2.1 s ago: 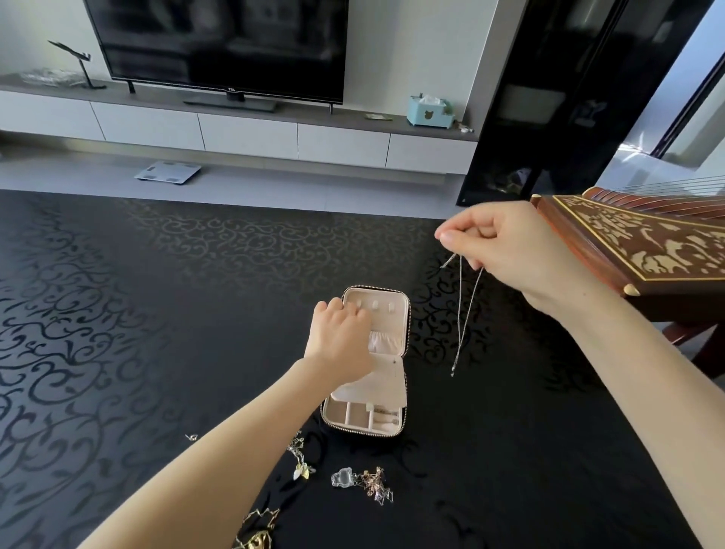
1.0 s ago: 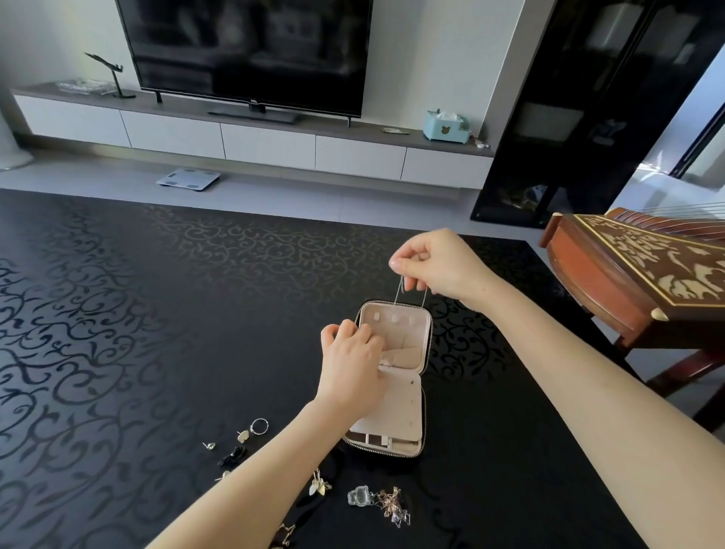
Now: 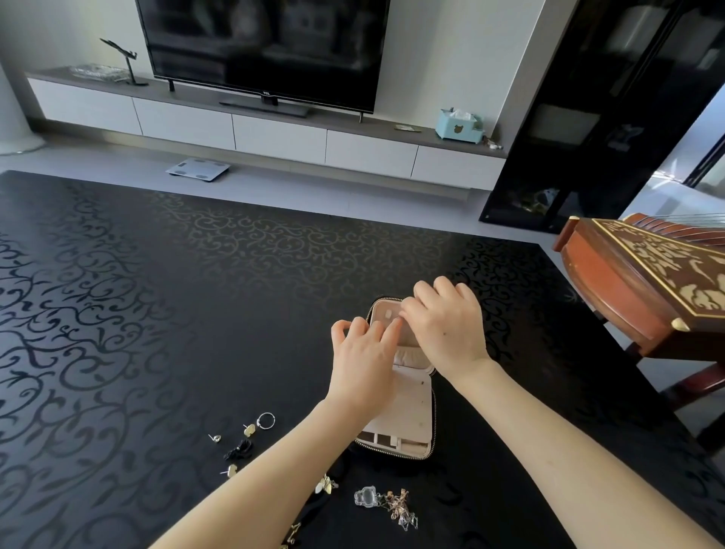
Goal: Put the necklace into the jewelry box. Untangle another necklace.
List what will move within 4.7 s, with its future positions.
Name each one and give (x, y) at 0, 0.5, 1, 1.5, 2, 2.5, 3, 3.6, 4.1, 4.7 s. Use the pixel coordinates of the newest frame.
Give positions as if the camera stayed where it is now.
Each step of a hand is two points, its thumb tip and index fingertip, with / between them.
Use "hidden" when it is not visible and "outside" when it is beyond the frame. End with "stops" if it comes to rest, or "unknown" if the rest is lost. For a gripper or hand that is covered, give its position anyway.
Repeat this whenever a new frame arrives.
gold chain necklace: (291, 535) (291, 535) (291, 535) (291, 535) (275, 547) outside outside outside outside outside
left hand: (373, 375)/(391, 333) (374, 373)/(390, 344) (325, 363)/(349, 353) (251, 509)/(235, 514) (246, 495)/(247, 507) (223, 473)/(226, 491) (263, 533)/(296, 543) (316, 517)/(320, 528) (302, 511)/(302, 524) (279, 517)/(297, 481)
right hand: (412, 304)/(421, 317) (404, 307)/(404, 303) (413, 355)/(404, 349) (289, 519)/(296, 504) (284, 501)/(280, 517) (327, 491)/(318, 515) (326, 484)/(329, 483) (325, 477)/(321, 463) (303, 526)/(280, 511) (307, 516)/(297, 528)

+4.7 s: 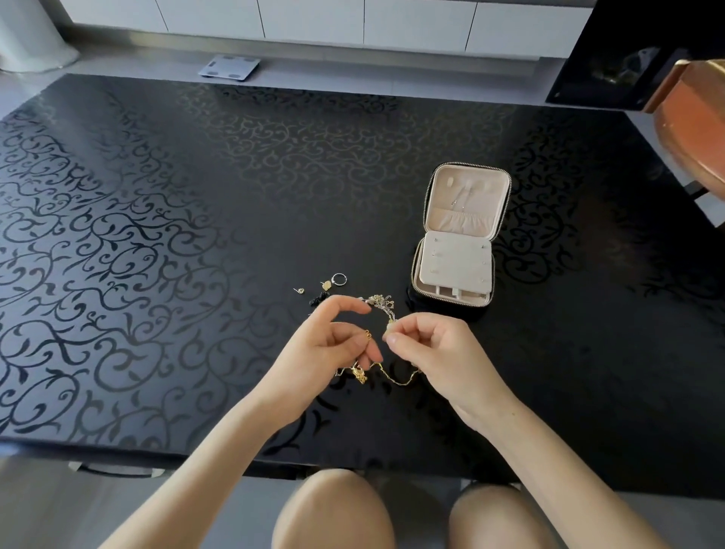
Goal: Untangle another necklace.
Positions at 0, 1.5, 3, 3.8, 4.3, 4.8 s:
gold chain necklace: (372, 371) (376, 370) (387, 375) (393, 379) stops
left hand: (362, 338)/(374, 312) (383, 333)/(389, 340) (383, 341)/(388, 345) stops
right hand: (385, 336)/(378, 342) (397, 332)/(381, 328) (397, 327)/(385, 326) (398, 323)/(383, 325) stops

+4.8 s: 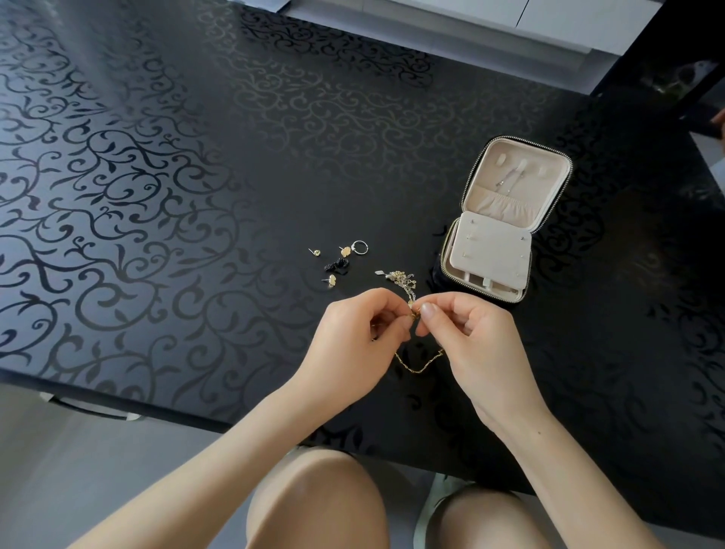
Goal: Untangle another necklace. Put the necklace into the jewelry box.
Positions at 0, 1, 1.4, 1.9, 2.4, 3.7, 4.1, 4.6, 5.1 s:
gold chain necklace: (411, 368) (411, 364) (413, 359) (418, 354) (419, 352) (450, 348) (632, 178) (655, 93) (614, 108)
left hand: (407, 321)/(411, 326) (410, 315)/(414, 319) (416, 314)/(420, 319) (423, 309)/(425, 313) (422, 314)/(426, 307) (459, 249)/(470, 257) outside (490, 191)/(527, 189) (500, 233)/(509, 228)
right hand: (422, 303)/(407, 305) (426, 306)/(413, 302) (422, 303)/(412, 303) (428, 299)/(415, 299) (427, 306)/(417, 307) (476, 258)/(489, 277) outside/(693, 7) outside outside

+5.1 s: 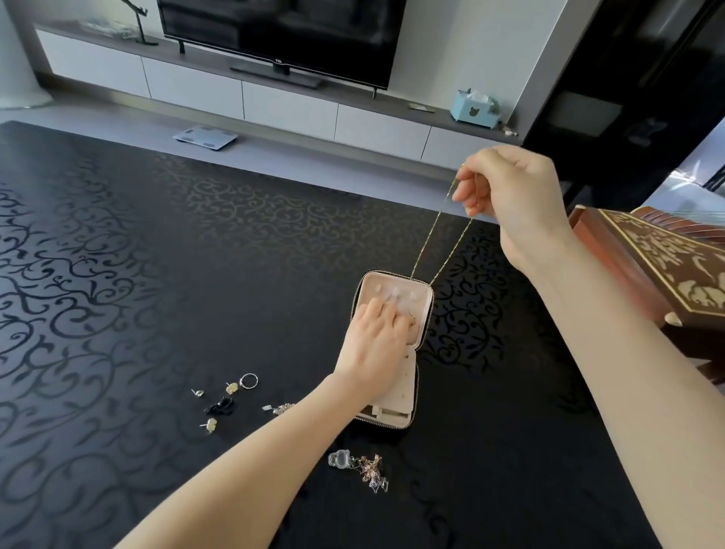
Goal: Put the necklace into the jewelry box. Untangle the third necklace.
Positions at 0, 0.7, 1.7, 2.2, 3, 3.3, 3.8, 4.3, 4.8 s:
gold chain necklace: (436, 258) (425, 282) (409, 304) (410, 303) (411, 313) stops
tangled necklace with butterfly pendant: (280, 409) (280, 409) (280, 409) (280, 409) (280, 409) (280, 409) (280, 409) (295, 501) (295, 543)
left hand: (390, 350)/(398, 345) (383, 333)/(395, 343) (378, 342)/(394, 345) (380, 345)/(396, 334) (321, 352)/(353, 343) (170, 473)/(201, 446) (241, 427)/(255, 408) (291, 452)/(290, 441) (270, 489)/(263, 490)
right hand: (467, 171)/(459, 183) (442, 229)/(433, 243) (426, 293)/(441, 306) (421, 278)/(432, 286) (412, 368)/(412, 374) (373, 486)/(368, 491) (291, 424)/(311, 424) (287, 546)/(300, 539) (317, 525)/(312, 531)

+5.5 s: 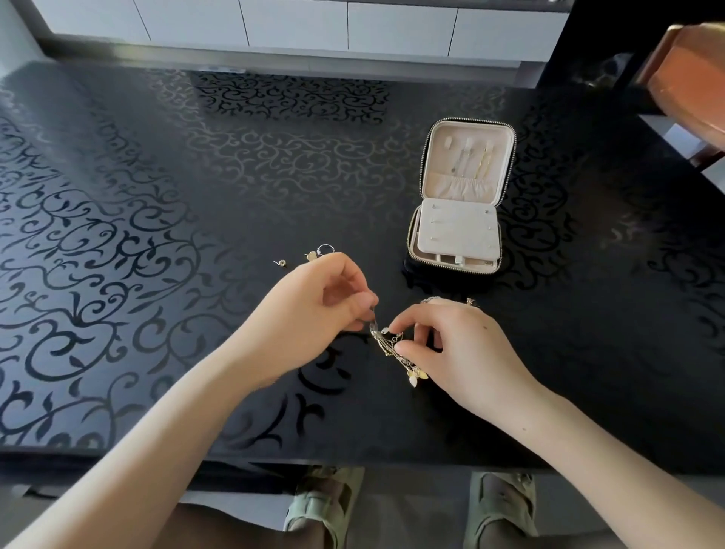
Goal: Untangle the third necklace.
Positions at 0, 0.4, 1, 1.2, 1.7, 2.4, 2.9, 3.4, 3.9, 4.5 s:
tangled necklace with butterfly pendant: (392, 349) (396, 340) (391, 330) (395, 336) (413, 323) (397, 336) (396, 337) (404, 339) (409, 338) (403, 344)
left hand: (368, 293)/(366, 299) (364, 270)/(368, 283) (360, 256)/(367, 271) (367, 250)/(371, 269) (381, 248)/(384, 266) (387, 263)/(386, 275) (371, 278)/(370, 288) (384, 287)/(384, 277) (411, 364)/(402, 312) (406, 396)/(399, 290)
right hand: (396, 342)/(385, 335) (394, 322)/(385, 328) (400, 326)/(397, 337) (413, 319)/(404, 333) (440, 313)/(438, 332) (399, 341)/(397, 337) (420, 337)/(421, 358) (432, 357)/(424, 349) (432, 357)/(439, 357) (408, 349)/(416, 356)

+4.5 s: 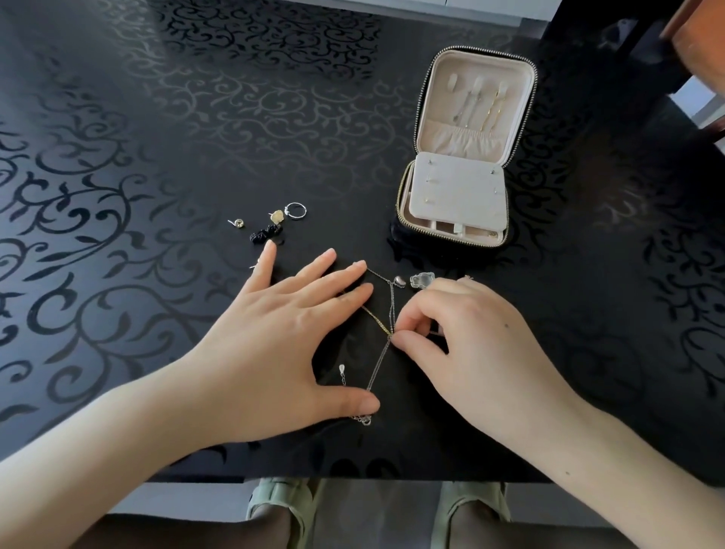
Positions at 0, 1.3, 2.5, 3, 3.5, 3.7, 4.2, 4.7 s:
tangled necklace with butterfly pendant: (389, 333) (415, 335) (385, 321) (381, 321) (385, 327) (376, 318) (380, 318) (373, 314)
left hand: (391, 404)/(385, 264) (407, 341)/(394, 344) (390, 291)/(386, 317) (382, 292)/(374, 318) (395, 293)/(387, 315) (380, 283)/(371, 309) (385, 285)/(383, 313) (370, 280)/(366, 311)
right hand: (393, 336)/(402, 346) (440, 322)/(437, 323) (386, 322)/(384, 329) (392, 312)/(387, 327) (386, 323)/(390, 339) (397, 315)/(399, 331) (378, 318)/(374, 330) (399, 320)/(391, 330)

